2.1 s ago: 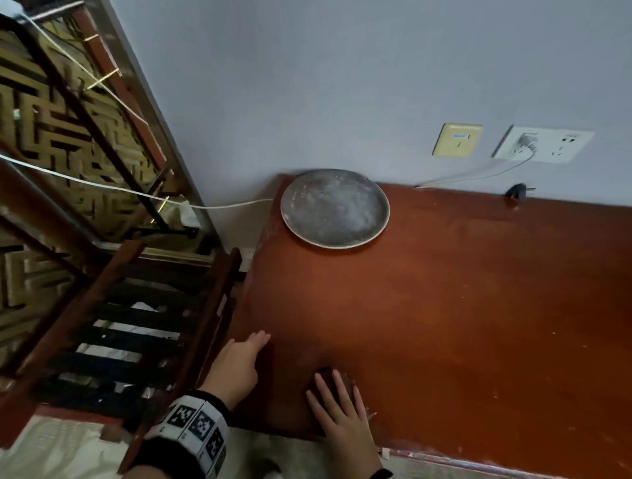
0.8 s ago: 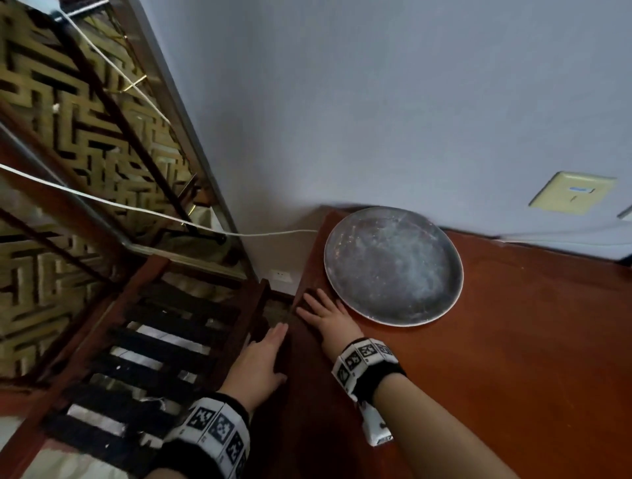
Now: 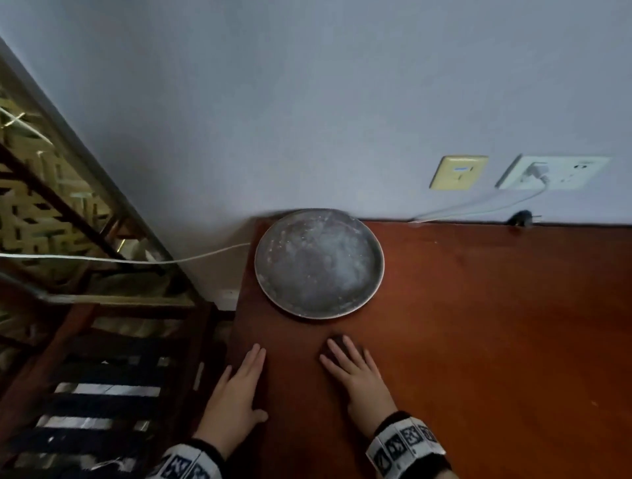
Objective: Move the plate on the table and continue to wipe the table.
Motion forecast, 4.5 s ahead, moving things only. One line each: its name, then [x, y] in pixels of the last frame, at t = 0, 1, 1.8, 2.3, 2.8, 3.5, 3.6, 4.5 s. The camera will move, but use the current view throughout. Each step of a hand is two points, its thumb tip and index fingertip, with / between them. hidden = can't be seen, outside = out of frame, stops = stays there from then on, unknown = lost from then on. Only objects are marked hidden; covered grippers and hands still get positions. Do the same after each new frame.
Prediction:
reddish-brown rag: [338, 350] outside outside outside [470, 379] [454, 366] [467, 374] outside
left hand: [271, 403]/[261, 333] outside/[372, 458] outside/[488, 459] outside/[479, 414] [471, 432]/[446, 361] [480, 424]/[457, 351] [472, 437]/[441, 351] outside/[555, 420]
right hand: [350, 387]/[316, 349] outside outside/[602, 478] outside [469, 422]/[463, 363] [454, 433]/[455, 377] [452, 432]/[451, 380] outside

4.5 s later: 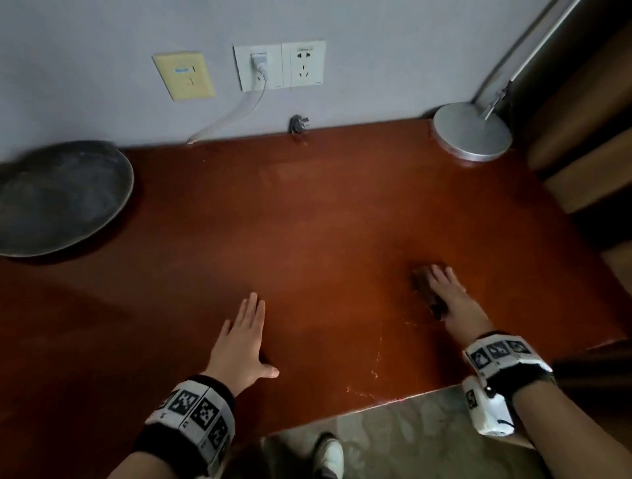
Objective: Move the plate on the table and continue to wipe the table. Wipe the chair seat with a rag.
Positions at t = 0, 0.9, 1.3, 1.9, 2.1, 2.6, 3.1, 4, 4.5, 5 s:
reddish-brown rag: [431, 290] [332, 400] [346, 359] [304, 296] [247, 393] [220, 327] [260, 346] outside outside outside
left hand: [280, 368]/[261, 294] [299, 393]/[281, 318] [295, 393]/[279, 319] [232, 368]/[242, 307] [217, 373]/[221, 307] [180, 365]/[182, 301] [206, 366]/[228, 305] outside outside outside
right hand: [441, 310]/[427, 269] [374, 426]/[326, 392] [375, 399]/[331, 369] [328, 322]/[295, 286] [268, 418]/[238, 394] [235, 349]/[203, 319] [267, 384]/[241, 353] outside outside outside

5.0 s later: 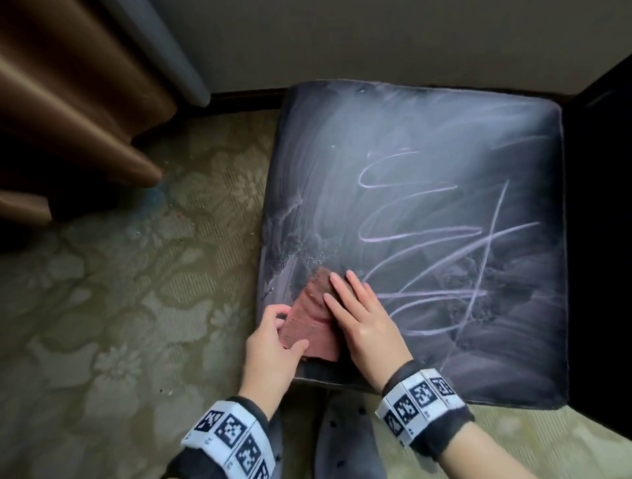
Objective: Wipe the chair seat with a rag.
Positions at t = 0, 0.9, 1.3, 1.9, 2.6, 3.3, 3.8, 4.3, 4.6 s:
reddish-brown rag: [314, 318] [330, 318] [313, 339] [285, 282] [310, 293] [313, 215] [297, 194] [297, 189] [310, 230]
left hand: [307, 342]/[297, 313] [329, 351]/[337, 294] [310, 346]/[309, 300] [282, 280]/[269, 253] [340, 312]/[319, 274] [334, 232]/[311, 190] [324, 201]/[289, 172] [325, 194]/[286, 166] [335, 237]/[307, 208]
right hand: [346, 315]/[328, 296] [391, 314]/[377, 255] [389, 313]/[377, 255] [394, 318]/[378, 257] [370, 311]/[371, 246] [357, 270]/[370, 220] [361, 277]/[370, 226] [364, 293]/[370, 231] [367, 299]/[370, 232]

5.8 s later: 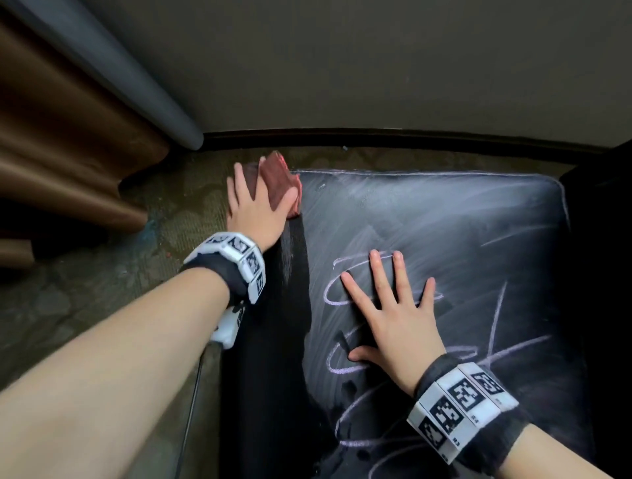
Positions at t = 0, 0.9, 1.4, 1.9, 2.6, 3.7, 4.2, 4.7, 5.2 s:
reddish-brown rag: [272, 186] [310, 188] [335, 182] [365, 242] [443, 195] [510, 195] [543, 195] [536, 192] [391, 262]
left hand: [294, 192]/[262, 165] [328, 201]/[308, 164] [358, 196]/[340, 163] [316, 220]/[307, 162] [313, 222]/[294, 178] [310, 223]/[286, 184] [310, 224]/[286, 183] [311, 224]/[286, 183] [303, 324]/[302, 256]
right hand: [354, 374]/[353, 279] [352, 375]/[351, 280] [393, 357]/[402, 267] [358, 270]/[356, 229] [399, 207]/[421, 171] [454, 204]/[488, 175] [500, 199]/[537, 176] [497, 201]/[521, 176] [378, 298]/[360, 254]

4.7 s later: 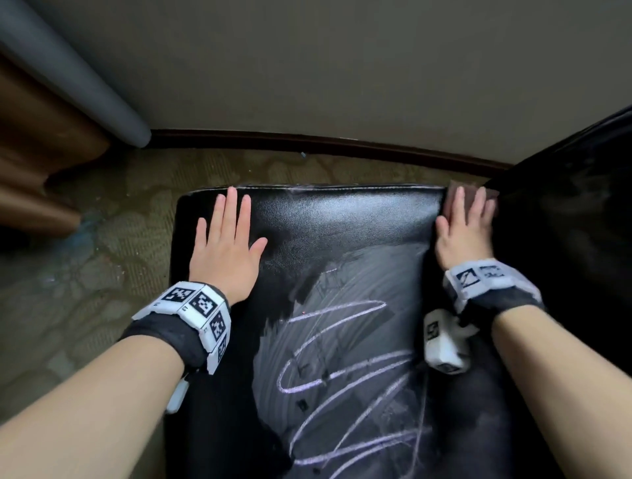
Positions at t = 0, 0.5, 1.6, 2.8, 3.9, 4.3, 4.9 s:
reddish-brown rag: [469, 209] [341, 274] [278, 411] [344, 403] outside outside [233, 419]
left hand: [263, 235]/[237, 193] [253, 337]/[252, 269] [234, 396]/[245, 296] [212, 455]/[228, 402] outside/[208, 446] outside/[205, 441] outside/[195, 431]
right hand: [437, 216]/[458, 194] [328, 310]/[312, 265] [277, 457]/[251, 416] [348, 459]/[317, 395] outside outside [234, 472]/[207, 423]

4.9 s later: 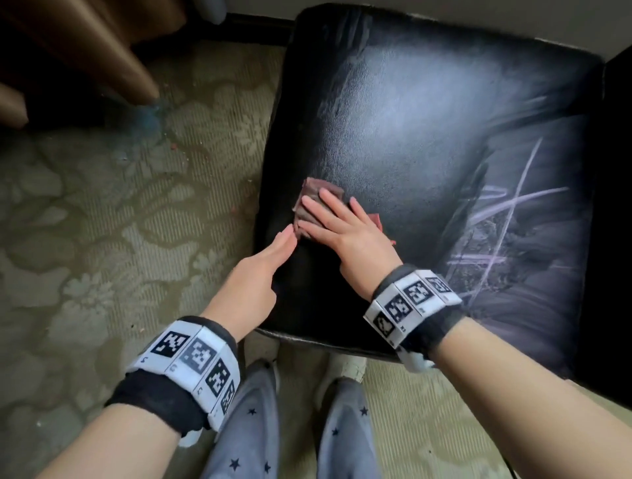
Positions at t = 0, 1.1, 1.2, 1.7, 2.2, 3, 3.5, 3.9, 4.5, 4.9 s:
reddish-brown rag: [334, 214] [476, 295] [412, 318] [414, 331] [486, 341] [568, 277] [574, 238] [564, 237] [504, 228] [486, 235]
left hand: [253, 284]/[296, 227] [340, 312]/[337, 232] [364, 331]/[368, 241] [361, 330]/[374, 245] [359, 329]/[373, 245] [355, 330]/[372, 245] [360, 324]/[373, 245] [339, 347]/[353, 254] [357, 334]/[372, 243] [400, 267]/[409, 191]
right hand: [339, 245]/[303, 227] [473, 357]/[453, 284] [415, 367]/[396, 311] [388, 400]/[403, 318] [429, 388]/[470, 320] [546, 324]/[562, 258] [555, 283]/[569, 223] [532, 296]/[541, 231] [490, 310]/[495, 236] [472, 316]/[469, 240]

